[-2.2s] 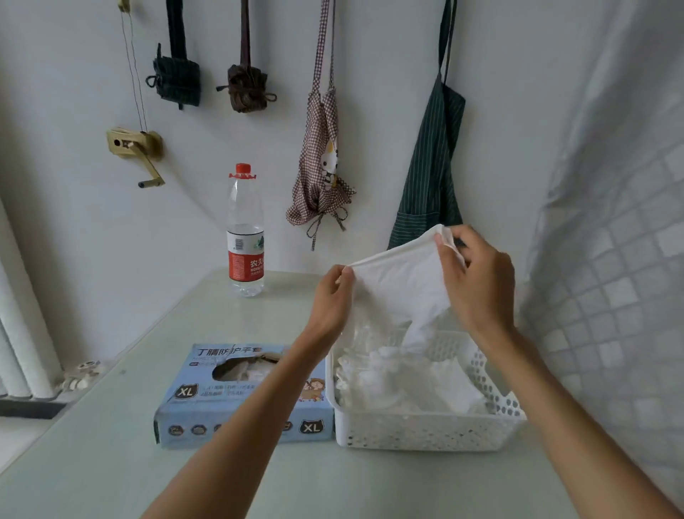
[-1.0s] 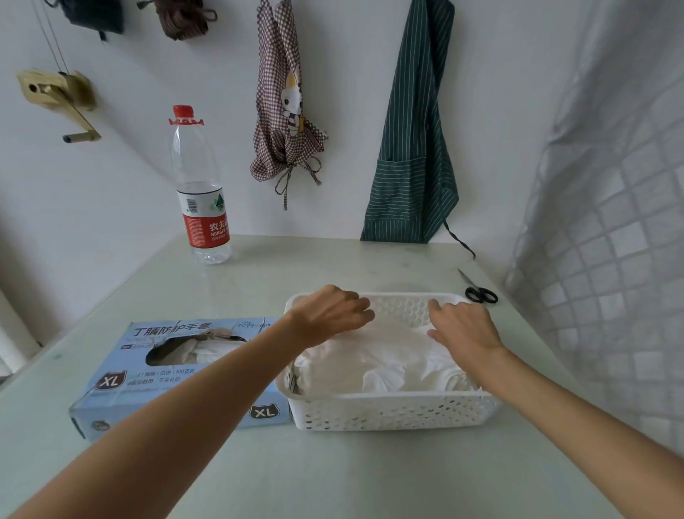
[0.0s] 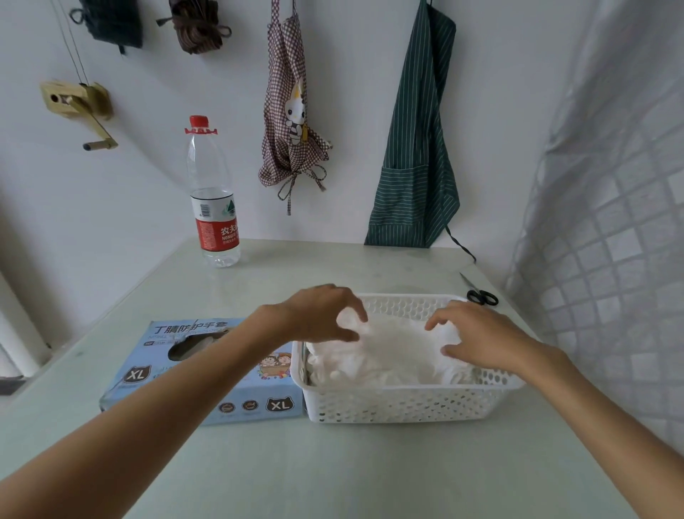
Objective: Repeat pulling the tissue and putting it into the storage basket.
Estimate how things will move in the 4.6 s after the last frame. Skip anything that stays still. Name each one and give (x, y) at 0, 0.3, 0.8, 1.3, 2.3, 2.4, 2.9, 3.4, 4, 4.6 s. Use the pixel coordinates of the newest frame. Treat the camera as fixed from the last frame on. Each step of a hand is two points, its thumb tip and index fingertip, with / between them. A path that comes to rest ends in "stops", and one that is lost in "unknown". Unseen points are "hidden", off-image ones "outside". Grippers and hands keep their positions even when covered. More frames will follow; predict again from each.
white disposable glove: hidden hidden hidden hidden (224, 347) (224, 347) (204, 349) (217, 338) (229, 306) (235, 334)
left hand: (364, 338)/(371, 318) (402, 380)/(379, 378) (381, 354)/(363, 350) (340, 382)/(350, 326) (213, 336)/(216, 314) (202, 364)/(191, 327) (192, 372)/(183, 318) (194, 344)/(182, 303) (208, 342)/(184, 296) (218, 344)/(220, 346)
right hand: (437, 346)/(421, 326) (408, 381)/(401, 371) (423, 359)/(414, 345) (425, 387)/(416, 326) (285, 335)/(284, 334) (260, 330)/(256, 330) (204, 341)/(211, 340) (217, 303)/(226, 295) (239, 259)/(243, 254) (231, 309)/(238, 303)

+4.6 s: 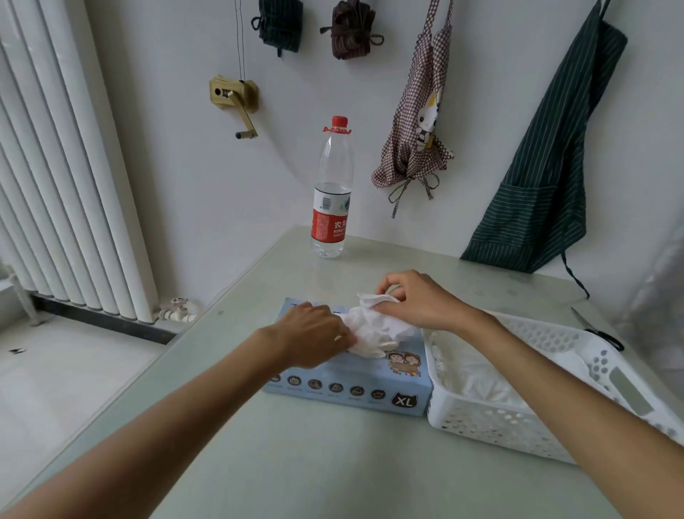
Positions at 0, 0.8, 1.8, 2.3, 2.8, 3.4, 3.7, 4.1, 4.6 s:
white disposable glove: (374, 326) (444, 273) (537, 286) (526, 354) (515, 368) (510, 375) stops
left hand: (354, 332)/(348, 334) (335, 326)/(336, 317) (470, 256)/(473, 263) (489, 301)/(486, 298) (505, 318)/(511, 303) (482, 401)/(467, 337) (473, 401)/(465, 340) (454, 390)/(439, 342) (332, 325)/(341, 296)
right hand: (371, 302)/(377, 298) (461, 230)/(466, 221) (595, 254)/(589, 253) (588, 337)/(586, 333) (574, 356)/(572, 335) (530, 414)/(522, 355) (540, 425)/(519, 359) (583, 426)/(546, 387) (428, 337)/(415, 314)

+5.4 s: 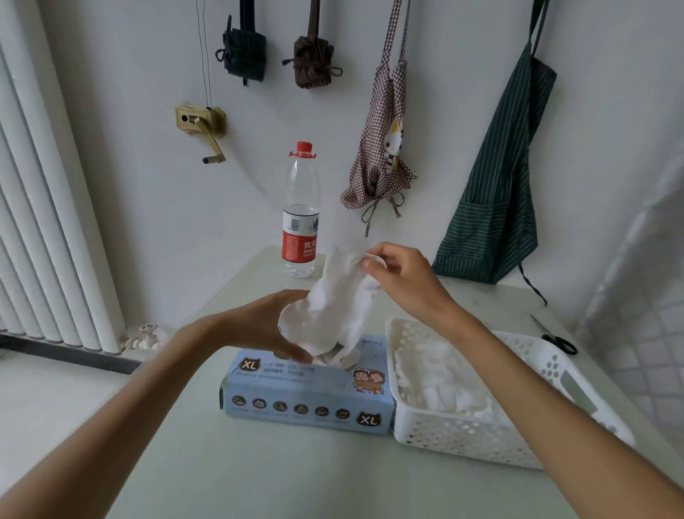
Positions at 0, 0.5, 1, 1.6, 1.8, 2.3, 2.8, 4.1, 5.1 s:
white disposable glove: (333, 305) (362, 303) (485, 280) (435, 271) (445, 282) (487, 378) (492, 383) stops
left hand: (314, 354)/(323, 295) (364, 254)/(365, 264) (423, 256)/(421, 257) (360, 241)/(365, 247) (381, 227)/(382, 229) (473, 331)/(464, 323) (451, 331)/(450, 328) (435, 415)/(450, 355) (319, 359)/(311, 314)
right hand: (361, 262)/(356, 269) (382, 279)/(380, 268) (512, 223)/(519, 254) (449, 211)/(479, 245) (483, 235)/(497, 273) (535, 344)/(537, 347) (538, 346)/(540, 332) (511, 435)/(488, 368) (381, 347)/(370, 328)

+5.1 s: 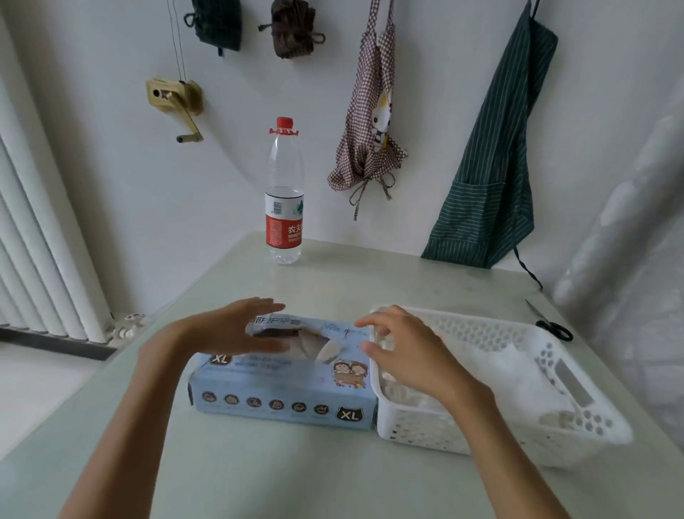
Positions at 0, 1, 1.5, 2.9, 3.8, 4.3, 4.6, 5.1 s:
white disposable glove: (305, 344) (325, 319) (309, 319) (360, 309) (394, 294) (486, 327) (502, 330) (534, 320)
white disposable glove: hidden hidden hidden (299, 331) (314, 336) stops
left hand: (293, 352)/(288, 302) (318, 332)/(313, 284) (293, 289)/(300, 292) (295, 325)/(295, 317) (384, 289)/(372, 292) (472, 284)/(460, 297) (452, 280)/(453, 260) (491, 310)/(479, 314)
right hand: (361, 337)/(350, 317) (355, 280)/(350, 283) (345, 297)/(343, 299) (394, 285)/(390, 278) (420, 245)/(406, 252) (452, 359)/(472, 294) (502, 288)/(494, 303) (540, 264)/(531, 279)

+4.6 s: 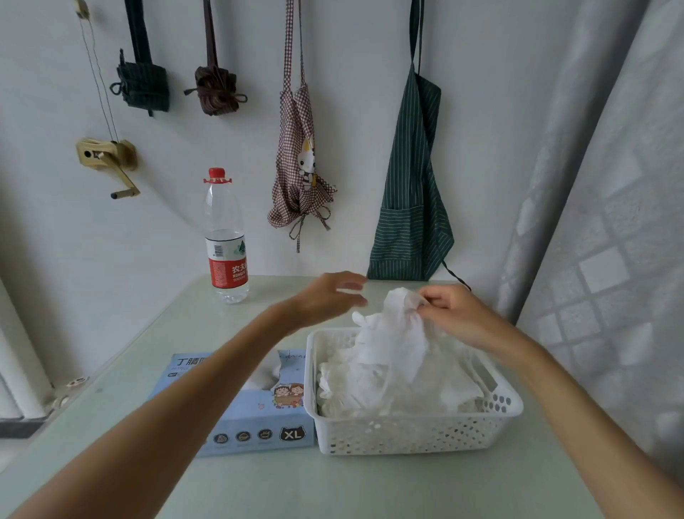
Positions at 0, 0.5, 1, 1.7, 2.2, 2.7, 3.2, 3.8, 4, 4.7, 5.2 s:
white disposable glove: (395, 337) (412, 324) (418, 291) (353, 319) (398, 376) (390, 382) stops
white disposable glove: (263, 371) (263, 371) (263, 371) (263, 371) (263, 371) (263, 371) (263, 371) (263, 371) (263, 371) (235, 370) (223, 372)
left hand: (366, 299)/(369, 281) (397, 321)/(390, 325) (366, 295)/(367, 297) (298, 263)/(307, 257) (378, 333)/(378, 321) (409, 377)/(392, 346) (368, 419)/(360, 360) (357, 415)/(330, 371) (354, 377)/(342, 347) (217, 370)/(216, 363) (216, 366)/(219, 367)
right hand: (405, 301)/(403, 314) (431, 276)/(427, 290) (455, 244)/(443, 245) (414, 285)/(412, 286) (458, 341)/(456, 336) (427, 356)/(421, 346) (435, 420)/(425, 365) (430, 399)/(425, 378) (422, 370)/(415, 355) (253, 373)/(249, 350) (253, 378)/(253, 376)

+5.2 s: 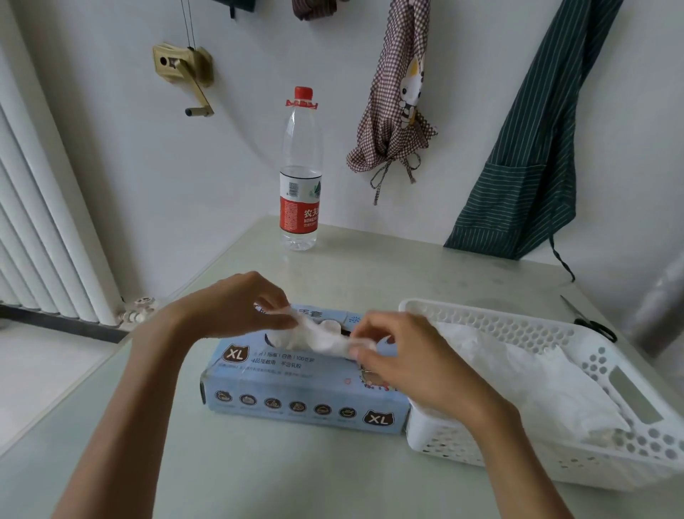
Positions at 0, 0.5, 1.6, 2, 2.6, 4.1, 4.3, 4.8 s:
white disposable glove: (315, 336) (365, 320) (349, 317) (361, 323) (422, 325) (495, 380) stops
left hand: (305, 326)/(301, 324) (341, 260)/(344, 276) (335, 290)/(349, 285) (381, 283)/(376, 287) (383, 282)/(384, 311) (492, 316)/(475, 307) (494, 310)/(472, 304) (494, 321)/(479, 306)
right hand: (345, 347)/(346, 346) (383, 283)/(415, 249) (388, 316)/(379, 305) (393, 285)/(379, 287) (457, 287)/(477, 318) (566, 330)/(565, 332) (577, 341)/(573, 334) (574, 390)/(591, 365)

